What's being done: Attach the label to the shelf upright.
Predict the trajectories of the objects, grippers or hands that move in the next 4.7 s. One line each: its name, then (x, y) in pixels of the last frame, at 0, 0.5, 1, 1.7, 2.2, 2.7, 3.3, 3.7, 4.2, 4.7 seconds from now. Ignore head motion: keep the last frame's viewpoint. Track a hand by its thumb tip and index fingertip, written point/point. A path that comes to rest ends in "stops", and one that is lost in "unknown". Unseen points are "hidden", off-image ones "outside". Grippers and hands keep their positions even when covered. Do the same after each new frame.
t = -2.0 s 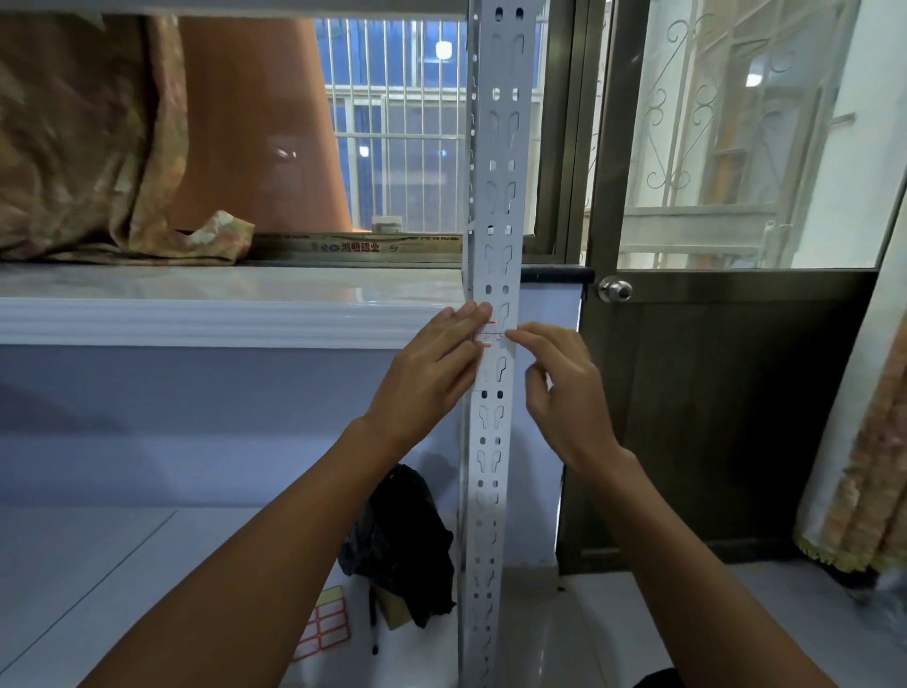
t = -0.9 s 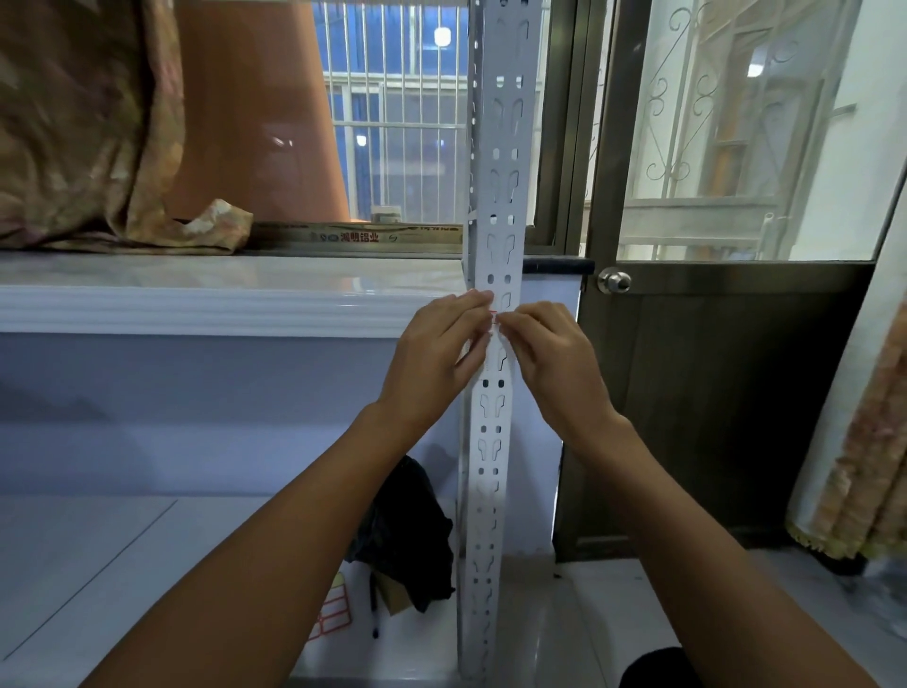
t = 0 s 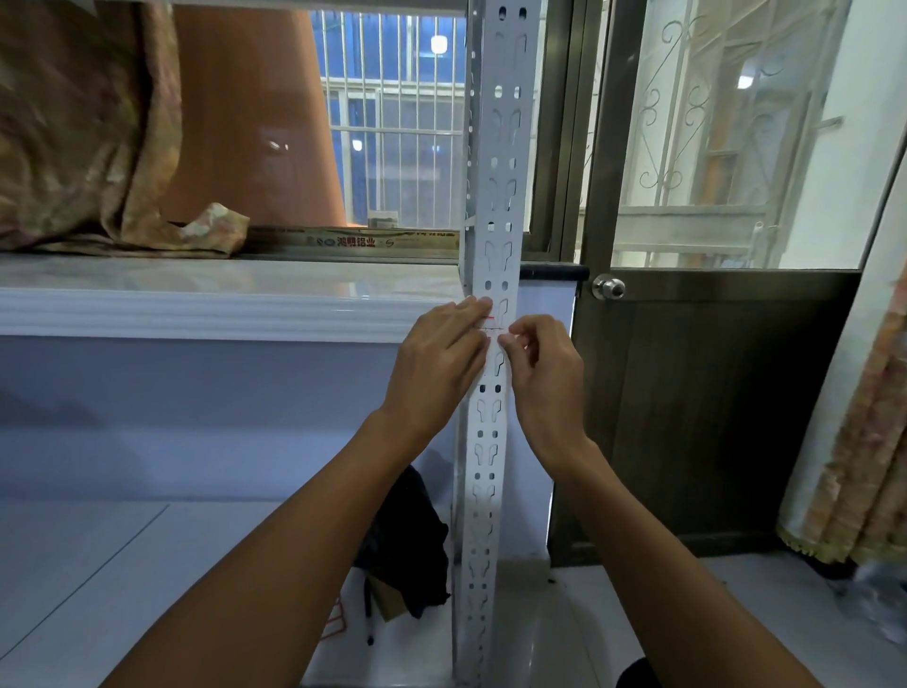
left hand: (483, 336)/(478, 336) (478, 326)/(484, 306) (447, 349)/(474, 324) (432, 354)/(470, 323) (450, 371)/(474, 323) (432, 372)/(469, 334) (455, 363)/(476, 319) (458, 351)/(476, 320) (448, 365)/(473, 318) (447, 369)/(473, 317)
right hand: (508, 334)/(512, 332) (493, 349)/(489, 328) (491, 345)/(486, 342) (552, 357)/(545, 366) (487, 320)/(507, 301) (492, 333)/(491, 323) (492, 320)/(494, 324) (496, 329)/(503, 318) (494, 324)/(492, 325) (489, 323)/(500, 331)

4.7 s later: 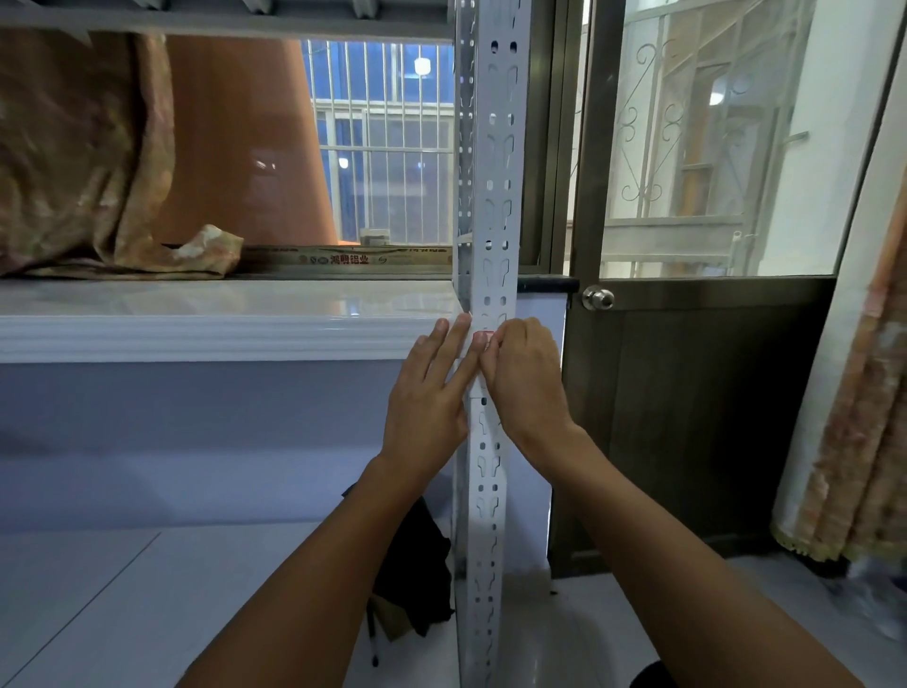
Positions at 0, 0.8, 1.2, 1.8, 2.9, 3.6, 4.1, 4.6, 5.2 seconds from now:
left hand: (449, 383)/(473, 332) (439, 384)/(474, 333) (441, 386)/(473, 336) (445, 387)/(474, 337) (435, 395)/(471, 338) (436, 396)/(465, 343) (476, 342)/(475, 329) (471, 348)/(473, 332) (440, 360)/(471, 333)
right hand: (489, 337)/(499, 344) (489, 355)/(498, 351) (517, 360)/(523, 361) (500, 354)/(493, 329) (495, 338)/(495, 333) (491, 340)/(493, 334) (498, 340)/(496, 336) (488, 336)/(493, 339) (492, 349)/(497, 352)

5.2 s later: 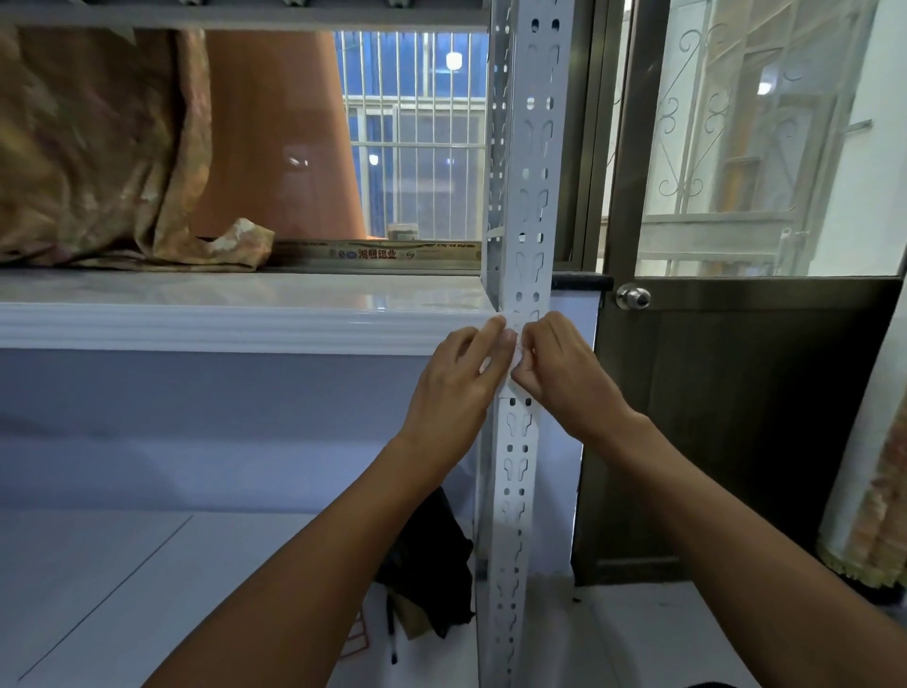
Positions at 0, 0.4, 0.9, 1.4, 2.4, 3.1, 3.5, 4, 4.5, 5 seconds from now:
left hand: (468, 358)/(501, 331) (475, 371)/(501, 335) (476, 368)/(500, 335) (476, 377)/(500, 335) (463, 386)/(495, 336) (473, 369)/(496, 334) (480, 375)/(502, 342) (488, 363)/(500, 338) (498, 351)/(501, 332) (487, 351)/(496, 326)
right hand: (523, 348)/(528, 351) (532, 356)/(540, 346) (517, 352)/(530, 356) (511, 339)/(515, 337) (520, 341)/(513, 320) (509, 343)/(506, 335) (510, 343)/(507, 332) (511, 339)/(508, 334) stops

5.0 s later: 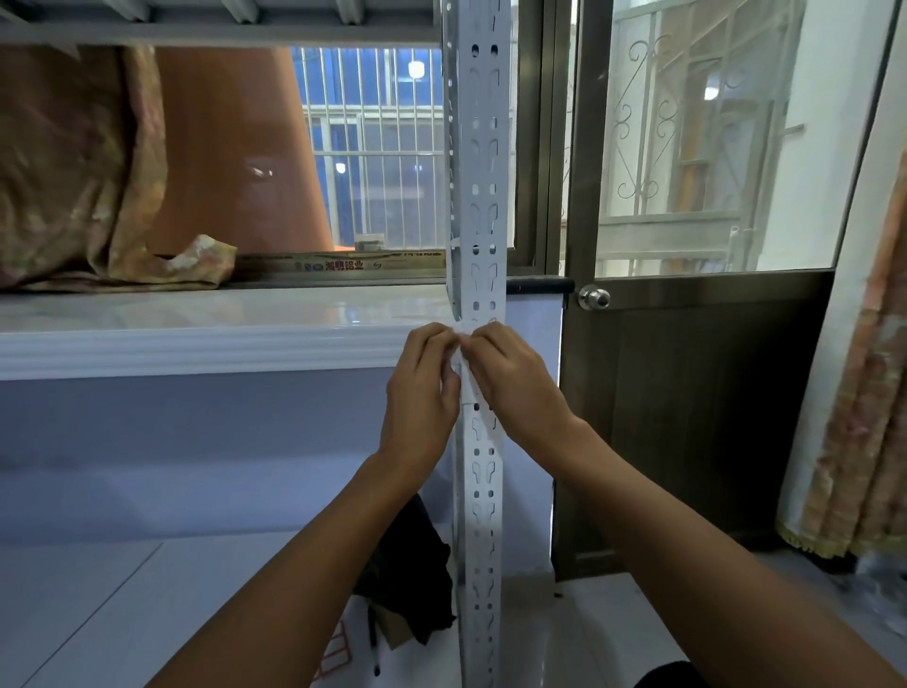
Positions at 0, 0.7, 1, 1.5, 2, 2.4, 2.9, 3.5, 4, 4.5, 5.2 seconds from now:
small white label with red border: (465, 349) (467, 356) (468, 359) (480, 357) (486, 362) (484, 369) hidden hidden hidden hidden hidden
left hand: (448, 360)/(455, 335) (440, 364)/(456, 338) (443, 367)/(456, 341) (471, 363)/(465, 345) (479, 363)/(479, 357) (481, 370)/(488, 375) (451, 351)/(452, 333) (450, 348)/(450, 343) (463, 360)/(459, 337) (462, 360)/(456, 339) (455, 360)/(451, 345)
right hand: (476, 359)/(465, 347) (469, 355)/(468, 349) (475, 362)/(477, 362) (488, 353)/(488, 354) (493, 368)/(499, 362) (498, 396)/(487, 360) (478, 353)/(480, 347) (479, 348)/(487, 358) (478, 358)/(481, 356) (479, 355)/(482, 356) (485, 343)/(485, 344)

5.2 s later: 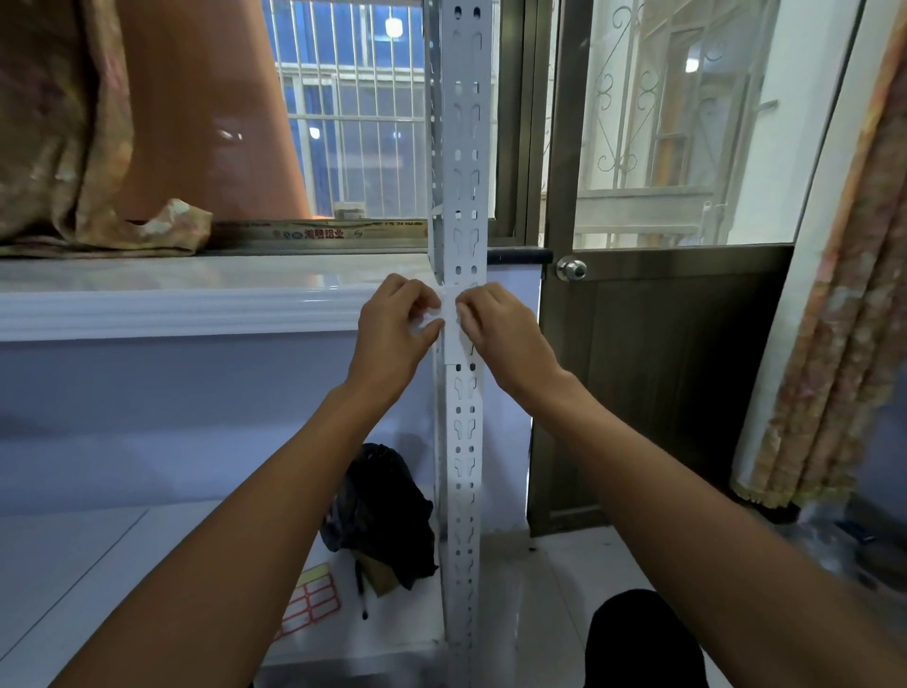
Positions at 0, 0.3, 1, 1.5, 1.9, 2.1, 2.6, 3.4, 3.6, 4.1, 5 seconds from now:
left hand: (439, 323)/(434, 308) (440, 324)/(436, 311) (436, 318)/(434, 310) (451, 308)/(440, 271) (446, 305)/(441, 298) (447, 305)/(440, 295) (445, 305)/(444, 290) (443, 303)/(442, 292) (441, 302)/(440, 290) (429, 301)/(439, 292) (425, 303)/(438, 292)
right hand: (466, 306)/(466, 307) (468, 320)/(470, 327) (476, 342)/(482, 357) (458, 310)/(470, 313) (462, 316)/(471, 324) (462, 312)/(471, 322) (465, 312)/(471, 322) (467, 339)/(464, 299) (459, 356)/(456, 349) (460, 339)/(457, 307) (459, 319)/(476, 309)

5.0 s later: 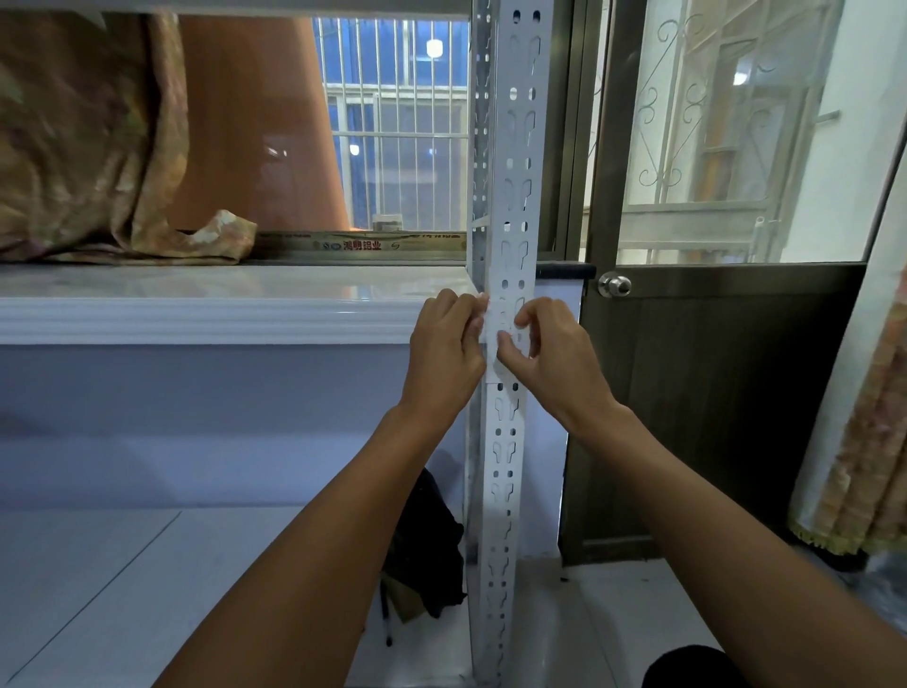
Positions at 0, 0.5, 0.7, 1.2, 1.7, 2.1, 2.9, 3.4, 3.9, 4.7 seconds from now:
left hand: (469, 317)/(483, 307) (471, 319)/(483, 306) (469, 319)/(483, 308) (469, 320)/(483, 305) (469, 319)/(483, 307) (471, 320)/(483, 305) (483, 374)/(499, 323) (490, 352)/(489, 323) (488, 341)/(487, 322) (477, 339)/(483, 328)
right hand: (503, 335)/(522, 326) (507, 329)/(523, 327) (515, 328)/(532, 333) (506, 332)/(530, 333) (515, 320)/(535, 325) (516, 328)/(531, 326) (536, 367)/(521, 340) (513, 338)/(513, 332) (511, 340)/(514, 337) (505, 352)/(504, 326)

